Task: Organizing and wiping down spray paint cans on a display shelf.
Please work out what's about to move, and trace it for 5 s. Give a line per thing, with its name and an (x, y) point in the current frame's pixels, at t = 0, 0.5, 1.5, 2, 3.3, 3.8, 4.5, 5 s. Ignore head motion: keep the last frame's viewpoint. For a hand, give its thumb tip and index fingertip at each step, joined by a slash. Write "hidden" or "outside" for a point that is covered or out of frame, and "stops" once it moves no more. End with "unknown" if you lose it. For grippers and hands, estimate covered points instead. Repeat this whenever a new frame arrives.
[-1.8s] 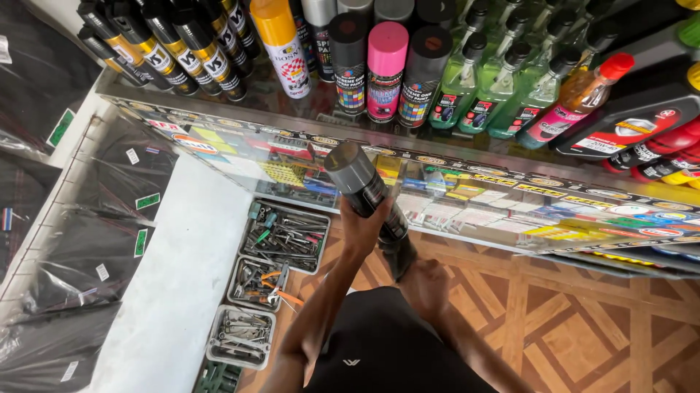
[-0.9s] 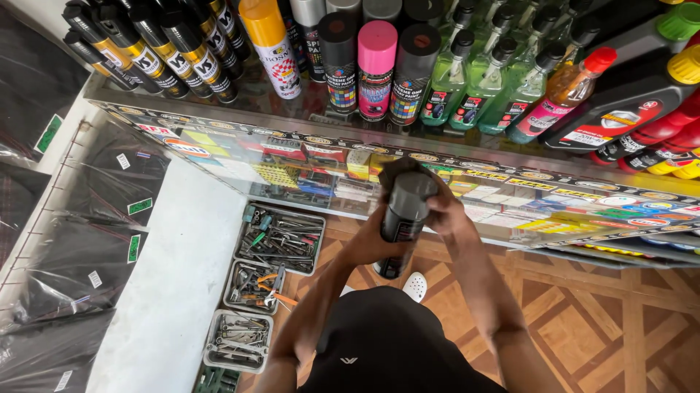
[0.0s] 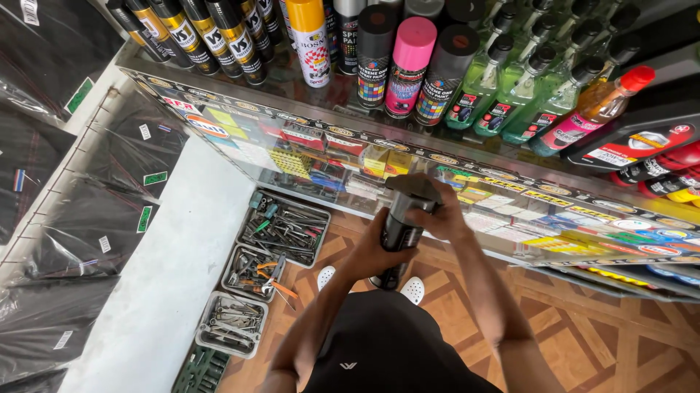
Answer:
black spray paint can with dark gray cap: (401, 231) (378, 202) (409, 172) (419, 178) (330, 34) (334, 34) stops
small dark wiping cloth: (413, 187) (403, 199) (403, 224) (422, 224) hidden hidden hidden hidden
left hand: (417, 253)/(400, 224) (396, 205)/(380, 177) (421, 183)/(403, 142) (440, 199)/(414, 157) (345, 60)/(320, 20) (350, 54)/(322, 19) (346, 77)/(320, 43) (344, 74)/(321, 40)
right hand: (399, 219)/(401, 194) (396, 219)/(388, 204) (437, 204)/(400, 196) (433, 193)/(413, 201) (338, 32)/outside (343, 28)/(336, 4) (343, 26)/outside outside

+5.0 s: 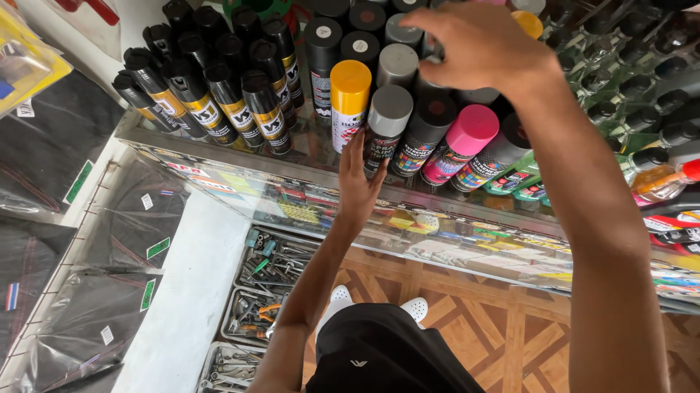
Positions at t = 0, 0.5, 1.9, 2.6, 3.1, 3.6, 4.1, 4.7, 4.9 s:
black spray paint can with silver cap: (396, 68) (396, 68) hidden (329, 198) (417, 235) (466, 271) (482, 281) (430, 257) (431, 258)
small dark wiping cloth: hidden hidden hidden (383, 269) (462, 243) (497, 279) (520, 276) (521, 273) (513, 261)
left hand: (386, 159)/(364, 129) (385, 156)/(361, 127) (403, 122)/(350, 40) (357, 225)/(339, 195) (424, 251)/(416, 221) (474, 284)/(455, 249) (476, 291)/(468, 257) (427, 265)/(423, 237) (429, 265)/(424, 236)
right hand: (428, 65)/(409, 20) (415, 80)/(390, 42) unknown

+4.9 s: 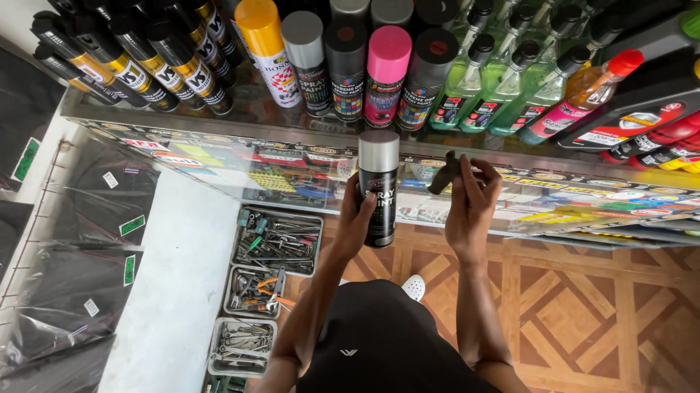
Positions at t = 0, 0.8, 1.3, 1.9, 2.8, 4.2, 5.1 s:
black spray paint can with silver cap: (378, 189) (371, 178) (373, 187) (387, 193) (382, 193) (392, 196) (372, 186)
small dark wiping cloth: (446, 175) (382, 225) (393, 217) (391, 222) (389, 229) (415, 186) (387, 237)
left hand: (373, 193)/(370, 169) (372, 181)/(367, 160) (363, 187)/(366, 169) (374, 192)/(379, 172) (357, 188)/(379, 188) (391, 200)/(386, 176) (374, 196)/(367, 168)
right hand: (456, 179)/(461, 155) (369, 272)/(371, 226) (373, 267)/(382, 216) (379, 252)/(404, 193) (371, 275)/(376, 223) (383, 237)/(405, 178) (373, 269)/(378, 224)

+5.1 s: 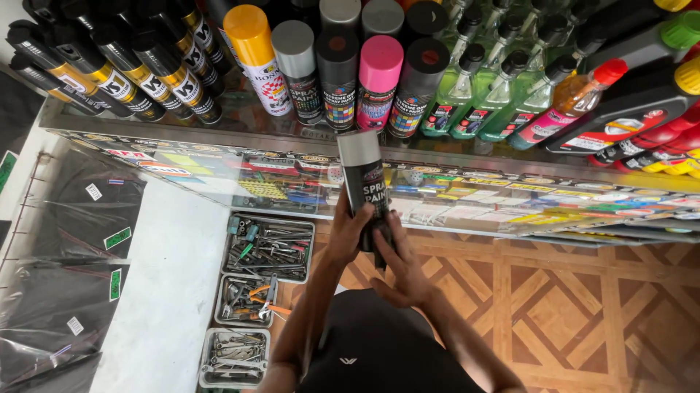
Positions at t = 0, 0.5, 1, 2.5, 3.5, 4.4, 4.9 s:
black spray paint can with silver cap: (365, 191) (375, 194) (394, 208) (379, 198) (376, 197) (391, 207) (383, 200)
small dark wiping cloth: (382, 242) (385, 223) (409, 195) (405, 218) (390, 222) (413, 214) (407, 226)
left hand: (368, 201)/(359, 174) (373, 198)/(372, 173) (385, 208)/(384, 185) (376, 201)/(371, 176) (373, 198)/(375, 182) (387, 209)/(387, 186) (361, 203)/(375, 193)
right hand: (369, 275)/(373, 230) (368, 264)/(374, 217) (382, 245)/(400, 188) (384, 262)/(399, 210) (376, 270)/(385, 215) (387, 264)/(406, 208) (384, 278)/(394, 222)

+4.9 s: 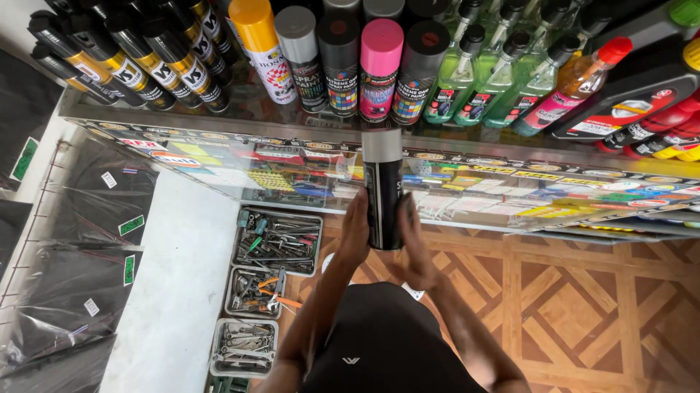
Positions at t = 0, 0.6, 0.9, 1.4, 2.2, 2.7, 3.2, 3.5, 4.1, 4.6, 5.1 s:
black spray paint can with silver cap: (384, 189) (392, 198) (390, 196) (388, 204) (375, 199) (372, 199) (364, 194) (370, 197) (410, 217) (403, 201) (400, 211)
small dark wiping cloth: (406, 213) (413, 203) (404, 199) (409, 190) (394, 252) (392, 252) (391, 258) (400, 252) (430, 184) (428, 184) (410, 178)
left hand: (362, 191)/(376, 182) (390, 199)/(395, 191) (389, 192)/(394, 181) (398, 202)/(396, 193) (405, 216)/(379, 193) (399, 216)/(375, 194) (391, 207)/(372, 190) (398, 210)/(377, 188) (426, 245)/(410, 213) (421, 234)/(401, 201) (411, 242)/(402, 209)
right hand: (382, 265)/(393, 209) (390, 260)/(408, 195) (380, 261)/(392, 196) (392, 241)/(406, 185) (435, 244)/(406, 228) (404, 242)/(398, 226) (402, 240)/(394, 231) (408, 231)/(401, 221) (423, 219)/(433, 174) (385, 240)/(412, 194) (397, 221)/(405, 182)

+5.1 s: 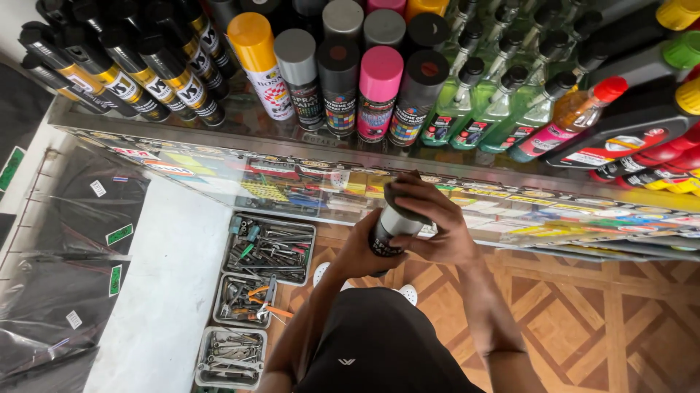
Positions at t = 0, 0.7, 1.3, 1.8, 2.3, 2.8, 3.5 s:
black spray paint can with silver cap: (394, 227) (422, 200) (421, 193) (340, 12) outside outside (302, 4)
small dark wiping cloth: (405, 196) (464, 176) (471, 165) outside outside outside hidden
left hand: (405, 259)/(396, 225) (434, 224)/(421, 193) (422, 244)/(417, 188) (327, 78)/outside outside outside (292, 9)/outside
right hand: (391, 240)/(400, 201) (453, 183)/(457, 159) (445, 214)/(423, 150) (379, 45)/outside outside outside (327, 18)/outside

